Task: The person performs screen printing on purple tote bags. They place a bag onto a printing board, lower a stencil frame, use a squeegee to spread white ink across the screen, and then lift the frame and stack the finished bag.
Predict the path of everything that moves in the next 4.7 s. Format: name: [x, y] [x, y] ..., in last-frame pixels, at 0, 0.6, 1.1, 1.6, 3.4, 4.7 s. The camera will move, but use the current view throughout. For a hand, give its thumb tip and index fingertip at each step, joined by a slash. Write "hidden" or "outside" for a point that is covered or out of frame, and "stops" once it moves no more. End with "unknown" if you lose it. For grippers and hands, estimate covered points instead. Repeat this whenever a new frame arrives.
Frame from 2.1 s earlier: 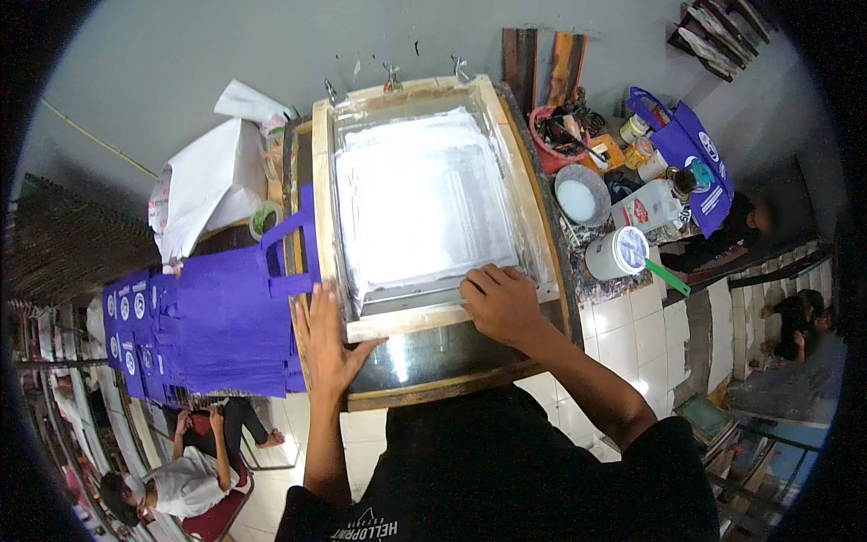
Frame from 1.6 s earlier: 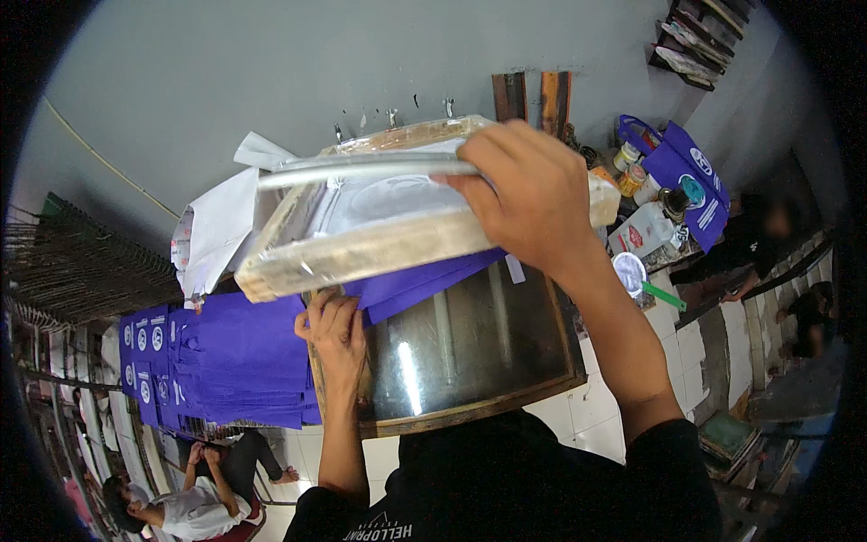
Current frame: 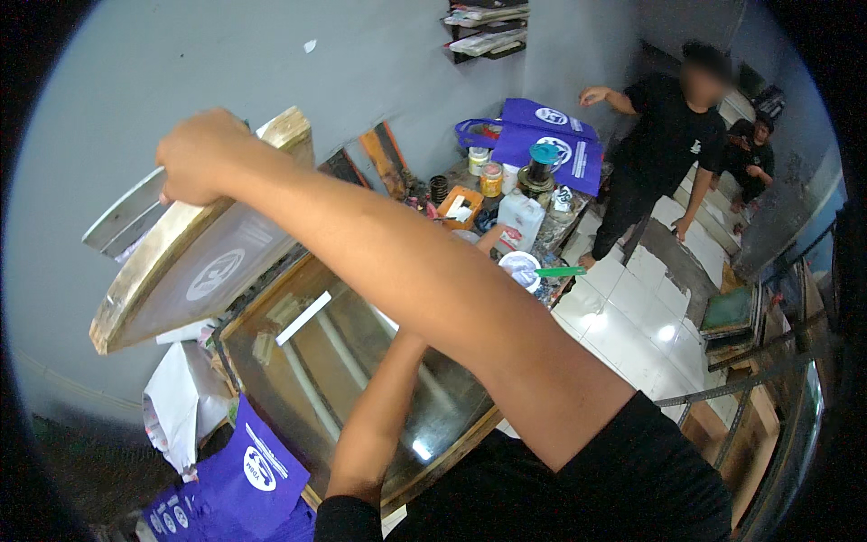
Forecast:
metal-handled squeegee: [142, 210] hidden hidden hidden hidden [317, 348]
wooden screen printing frame: [210, 251] [245, 225] [244, 237] [243, 248] [221, 261] [343, 350]
purple tote bag: [257, 467] [247, 474] [235, 503] hidden hidden hidden
purple tote bag: hidden hidden hidden [247, 485] [335, 379] [226, 418]
left hand: [505, 278]/[497, 229] [301, 489]/[289, 480] [321, 491]/[313, 481] [275, 505]/[277, 496] [396, 314]/[362, 291] [384, 447]/[397, 453]
right hand: [169, 201]/[175, 172] [172, 150]/[189, 123] unknown

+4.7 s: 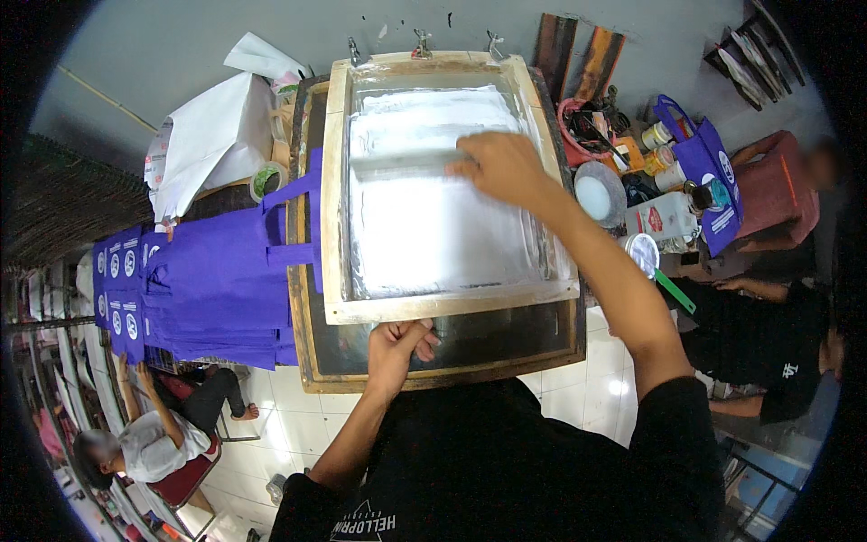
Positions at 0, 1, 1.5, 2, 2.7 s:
metal-handled squeegee: [427, 167] [428, 144] [433, 264] [444, 279] outside
wooden screen printing frame: [444, 187] [442, 190] [442, 190] [442, 190] [440, 84]
purple tote bag: [305, 214] [305, 214] [305, 214] [305, 214] [424, 217]
left hand: [427, 320]/[432, 333] [394, 151]/[388, 140] [395, 272]/[394, 261] [380, 317]/[322, 270] [353, 296]/[338, 273]
right hand: [449, 173]/[465, 152] [441, 157]/[471, 138] [457, 271]/[486, 253] [490, 292]/[492, 273] outside/[567, 7]

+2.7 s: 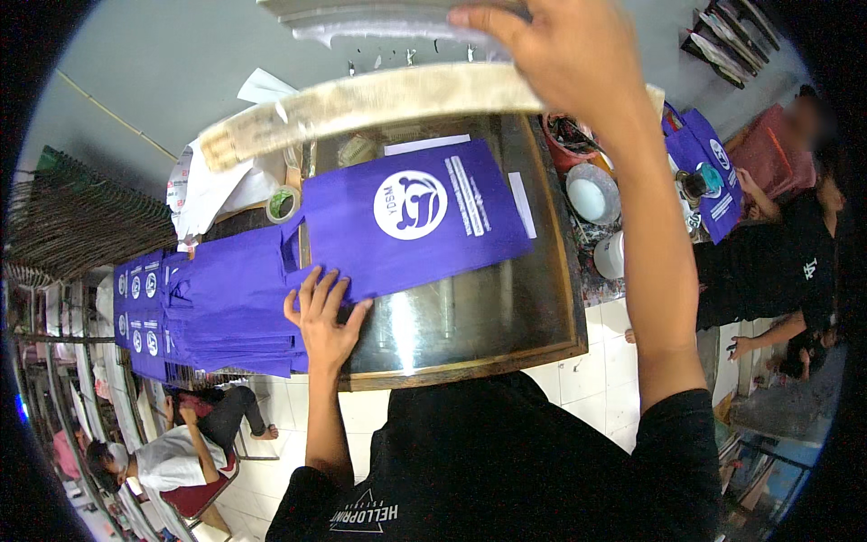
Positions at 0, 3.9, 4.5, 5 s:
wooden screen printing frame: [420, 102] [435, 25] [428, 33] [445, 21]
purple tote bag: [233, 295] [237, 261] [353, 281] [395, 269]
left hand: [360, 300]/[346, 280] [118, 355]/[143, 300] [286, 247]/[267, 204] [506, 263]/[485, 217]
right hand: [468, 12]/[500, 17] outside outside outside

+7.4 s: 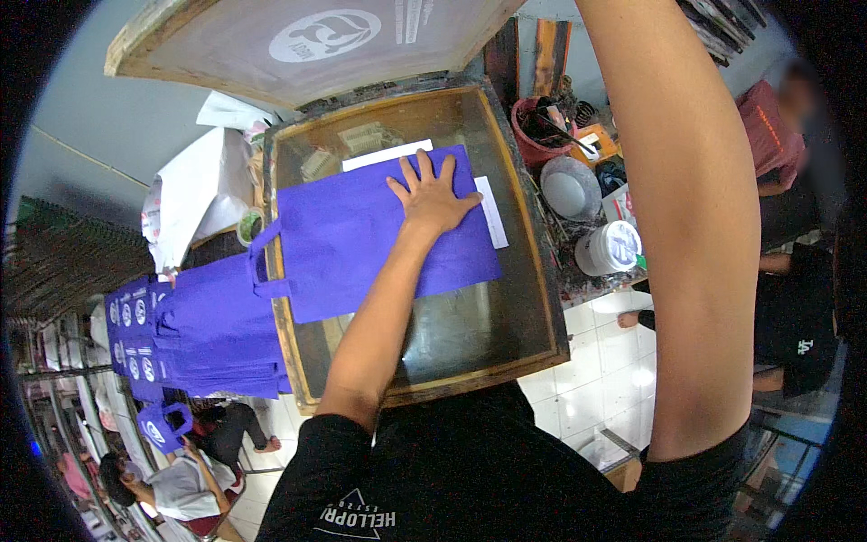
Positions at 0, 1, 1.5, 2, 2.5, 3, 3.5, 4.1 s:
wooden screen printing frame: [325, 41] [398, 213] [399, 203] stops
purple tote bag: [383, 233] [270, 254] stops
left hand: [480, 197]/[446, 158] [381, 343]/[401, 332] [357, 267]/[381, 229] [356, 264]/[378, 221] [355, 234]/[386, 196] [376, 216]/[397, 192] [328, 225]/[316, 212] [315, 459]/[307, 470]
right hand: outside [438, 302]/[444, 290] [448, 318]/[445, 298] [452, 325]/[447, 295] [446, 325]/[446, 295] [446, 328]/[444, 297] [542, 310]/[559, 285] [585, 265]/[616, 250]

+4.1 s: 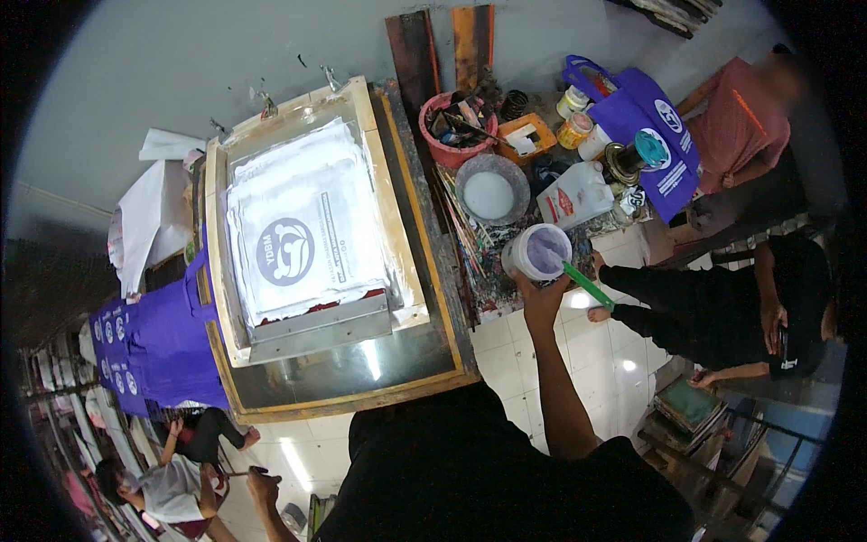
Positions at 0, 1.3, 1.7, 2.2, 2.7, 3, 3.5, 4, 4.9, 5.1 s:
white ink tub: [536, 255] [320, 358] [265, 348] [248, 330] [241, 311] [255, 303] [263, 270] [197, 300] [257, 287] [245, 299]
green-handled spatula: [578, 278] [336, 349] [284, 292] [256, 281] [293, 292] [311, 288] [361, 245] [342, 148] [296, 255] [299, 294]
left hand: [273, 463]/[268, 473] [307, 418]/[308, 301] [259, 407]/[249, 298] [255, 378]/[209, 288] [255, 330]/[188, 294] [269, 327]/[204, 283] [278, 305]/[215, 245] [229, 331]/[170, 287] [267, 302]/[201, 269] [261, 304]/[193, 295]
right hand: [515, 271]/[554, 251] [394, 396]/[354, 372] [296, 326]/[267, 305] [252, 329]/[231, 309] [290, 328]/[293, 310] [295, 314]/[305, 311] [343, 271]/[344, 262] [336, 166]/[328, 149] [295, 292]/[291, 281] [291, 324]/[290, 315]

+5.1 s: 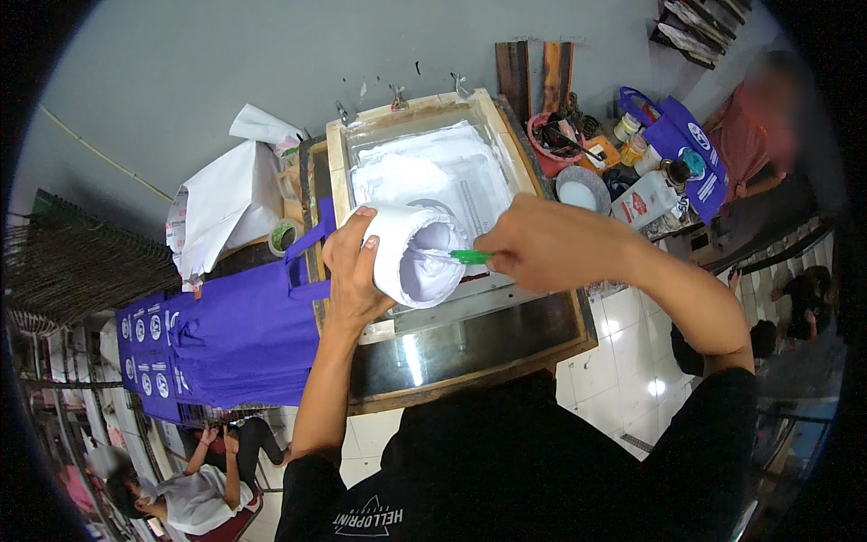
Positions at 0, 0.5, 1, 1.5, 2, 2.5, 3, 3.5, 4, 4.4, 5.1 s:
metal-handled squeegee: [463, 301] [463, 301] [463, 301] [463, 301] [463, 301] [463, 301] [463, 301] [463, 301] [461, 295] [446, 265] [446, 272]
white ink tub: [415, 255] [414, 245] [379, 220] [333, 253] [460, 216] [642, 239] [615, 253] [608, 249] stops
green-handled spatula: [467, 256] [491, 251] [549, 177] [451, 217] [559, 215] [644, 251] stops
left hand: [416, 267]/[379, 233] [422, 265]/[369, 219] [408, 251]/[347, 208] [379, 281]/[290, 245] [457, 261]/[428, 184] [640, 289]/[603, 210] [592, 309]/[578, 251] [452, 339]/[433, 300] [428, 325]/[426, 307] [383, 317]/[346, 286] [378, 334]/[326, 307]
right hand: [505, 261]/[493, 259] [510, 255]/[494, 256] [565, 192]/[552, 190] [454, 245]/[455, 245] [615, 238]/[599, 224] [624, 317]/[646, 250] [591, 274]/[620, 259] [594, 283]/[608, 276] [506, 308]/[502, 284] [484, 261]/[490, 250] [477, 266]/[481, 257]

